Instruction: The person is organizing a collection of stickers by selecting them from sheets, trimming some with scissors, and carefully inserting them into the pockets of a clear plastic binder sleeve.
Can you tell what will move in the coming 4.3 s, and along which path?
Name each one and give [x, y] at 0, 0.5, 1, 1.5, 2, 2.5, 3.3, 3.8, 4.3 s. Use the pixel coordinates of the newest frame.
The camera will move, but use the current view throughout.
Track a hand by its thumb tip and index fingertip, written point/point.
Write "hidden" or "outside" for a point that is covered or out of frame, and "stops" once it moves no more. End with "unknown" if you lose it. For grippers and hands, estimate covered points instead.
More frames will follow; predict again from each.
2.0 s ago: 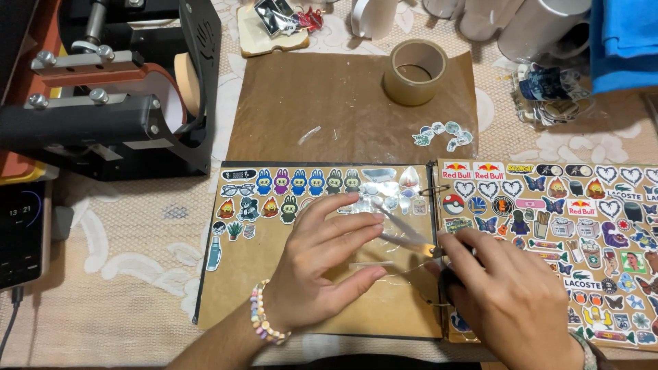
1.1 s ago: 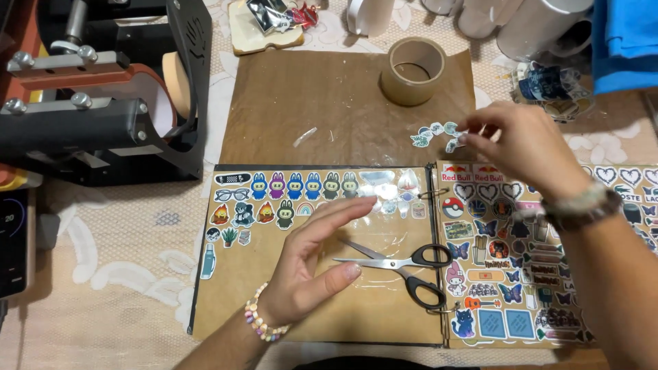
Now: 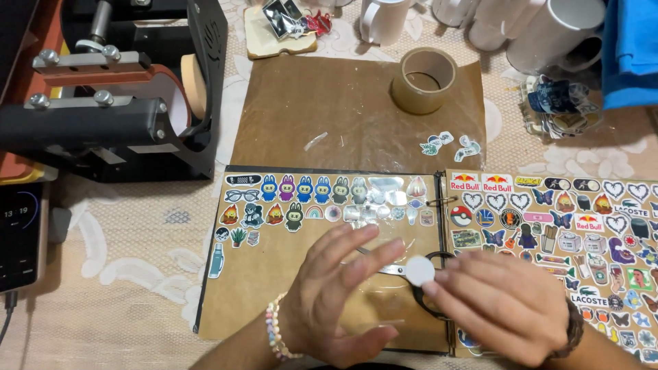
round green sticker: [419, 270] [420, 296] [417, 292] [425, 297] [444, 275] [419, 261] [352, 298] [354, 297] [404, 229]
rolled strip of clear tape: hidden [399, 345] [405, 343] [406, 341] hidden hidden [343, 220] [343, 219] [370, 240]
left hand: [394, 332]/[391, 258] [400, 352]/[376, 315] [401, 355]/[393, 340] [403, 345]/[388, 332] [358, 355]/[389, 276] [349, 342]/[401, 268] [330, 222]/[335, 205] [329, 212]/[333, 204] [357, 241]/[371, 226]
right hand: [439, 301]/[430, 285] [464, 329]/[434, 304] [452, 328]/[429, 307] [454, 328]/[433, 308] [445, 281]/[461, 258] [414, 279]/[431, 248] [393, 289]/[389, 281] [357, 303]/[352, 291] [415, 232]/[405, 221]

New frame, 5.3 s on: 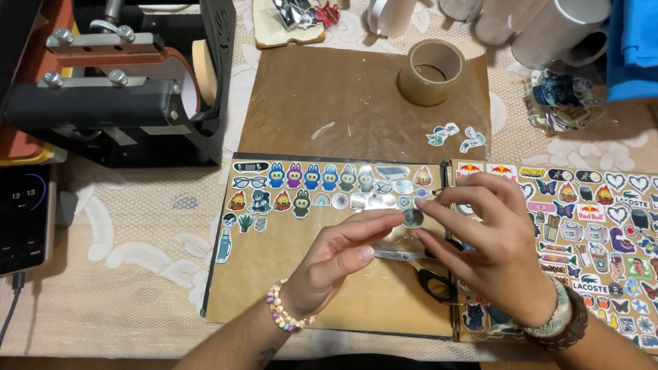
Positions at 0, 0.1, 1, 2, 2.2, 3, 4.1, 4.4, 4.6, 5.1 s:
black-handled scissors: [408, 257] [408, 257] [408, 257] [408, 257] [408, 257] [408, 257] [408, 257] [407, 258] [437, 255] [449, 276]
round green sticker: [412, 217] [412, 218] [316, 224] [277, 222] stops
rolled strip of clear tape: hidden hidden hidden hidden hidden hidden [389, 256] [402, 252] [406, 243] [425, 225]
left hand: [370, 254]/[399, 219] [373, 256]/[399, 219] [270, 265]/[262, 209] [290, 296]/[267, 223] [293, 297]/[269, 222] [325, 261]/[318, 258] [378, 262]/[378, 255] [388, 258]/[389, 250] [389, 249]/[391, 239] [412, 225]/[416, 219]
right hand: [417, 229]/[422, 203] [415, 231]/[418, 207] [318, 236]/[320, 220] [274, 232]/[282, 215] [273, 232]/[281, 215] [345, 285]/[344, 255] [414, 280]/[406, 233] [443, 288]/[417, 259] [443, 288]/[429, 244] [417, 326]/[434, 296]

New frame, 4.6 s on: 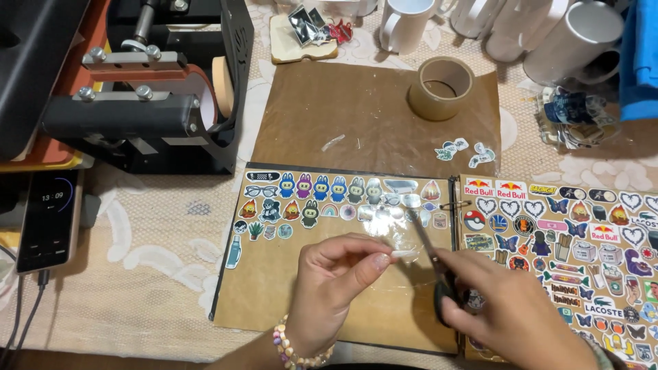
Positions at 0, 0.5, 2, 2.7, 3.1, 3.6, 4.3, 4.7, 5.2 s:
black-handled scissors: [438, 267] [445, 289] [434, 268] [401, 280] stops
small squarish sticker: hidden hidden hidden [462, 142] [460, 145] [467, 135] [454, 256] [461, 290] [462, 302]
rolled strip of clear tape: [404, 254] [422, 238] [405, 213] [376, 206] [373, 204] [373, 206] hidden hidden hidden
left hand: [387, 260]/[390, 250] [409, 237]/[414, 231] [401, 220]/[396, 204] [362, 209]/[334, 167] [359, 208]/[339, 172] [361, 209]/[340, 169] [391, 256]/[404, 246] [429, 343]/[442, 301] [453, 359]/[459, 314]
right hand: [443, 301]/[430, 256] [414, 337]/[433, 307] [439, 270]/[449, 264] [483, 168]/[477, 159] [459, 153]/[462, 147] [463, 143]/[462, 141] [470, 292]/[455, 272] [483, 329]/[460, 309] [486, 339]/[468, 316]

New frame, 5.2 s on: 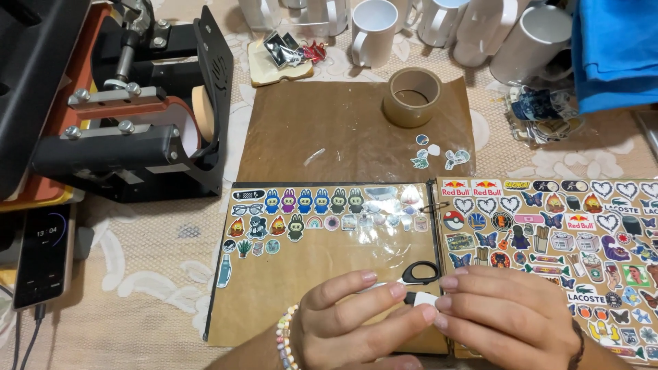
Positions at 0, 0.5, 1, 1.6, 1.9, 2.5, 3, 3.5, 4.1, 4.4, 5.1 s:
black-handled scissors: [403, 285] [403, 285] [403, 285] [403, 285] [403, 285] [403, 285] [403, 285] [403, 285] [403, 280] [408, 279] [419, 260]
small squarish sticker: [425, 302] [424, 299] [420, 294] [387, 272] [355, 266] [295, 244] [288, 244] stops
rolled strip of clear tape: hidden hidden hidden hidden hidden hidden hidden hidden [254, 222] [264, 232] [334, 237]
left hand: [419, 358]/[423, 314] [410, 350]/[420, 317] [410, 295]/[349, 273] [376, 270]/[332, 200] [348, 270]/[309, 202] [265, 258]/[234, 206] [276, 263]/[266, 221] [277, 263]/[280, 225] [262, 248]/[256, 217] [259, 237]/[262, 222] [327, 241]/[331, 230]
right hand: [455, 336]/[437, 315] [452, 334]/[434, 317] [435, 312]/[440, 307] [391, 288]/[399, 271] [358, 272]/[367, 259] [302, 249]/[301, 238] [294, 250]/[295, 238] [293, 251]/[291, 240] [424, 289]/[383, 266] [427, 308]/[398, 278] [427, 289]/[416, 264]

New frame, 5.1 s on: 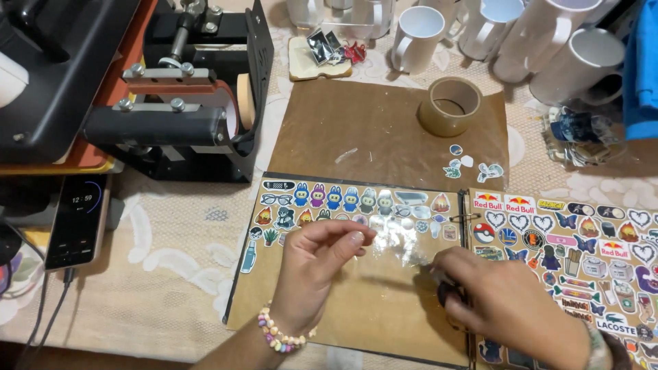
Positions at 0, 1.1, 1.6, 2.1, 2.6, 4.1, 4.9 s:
black-handled scissors: [434, 271] [442, 290] [437, 276] [437, 273] [409, 289] [416, 296] [416, 296]
round dark blue sticker: [455, 150] [455, 150] [455, 150] [455, 150] [455, 150] [450, 288] [437, 289]
rolled strip of clear tape: [370, 235] [410, 239] [399, 215] [399, 217] [393, 217] hidden hidden
left hand: [363, 239]/[367, 228] [400, 240]/[411, 225] [393, 223]/[394, 206] [391, 222]/[395, 206] [380, 224]/[369, 185] [440, 355]/[457, 311] [438, 297]/[440, 286]
right hand: [450, 299]/[440, 273] [417, 317]/[444, 305] [428, 281]/[450, 276] [447, 280]/[452, 269] [442, 321]/[413, 282] [493, 316]/[466, 300] [480, 326]/[457, 301]

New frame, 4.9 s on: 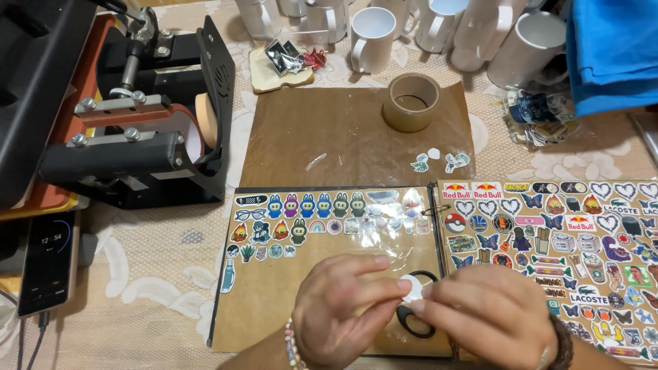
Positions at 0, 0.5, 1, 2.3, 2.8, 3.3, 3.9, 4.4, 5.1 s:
round dark blue sticker: [410, 288] [382, 272] [376, 276] [378, 281] [387, 277] [376, 276] [323, 248] [302, 248] [300, 252]
left hand: [404, 298]/[403, 287] [376, 271]/[333, 199] [372, 274]/[335, 202] [392, 298]/[350, 210] [392, 298]/[348, 211] [371, 275]/[335, 206] [274, 248]/[252, 198] [300, 271]/[267, 223] [301, 273]/[288, 235]
right hand: [442, 324]/[420, 301] [396, 285]/[401, 271] [380, 286]/[387, 260] [397, 277]/[403, 287] [401, 272]/[408, 284] [392, 272]/[396, 277] [337, 258]/[340, 237] [316, 253]/[318, 244] [312, 260]/[315, 248]

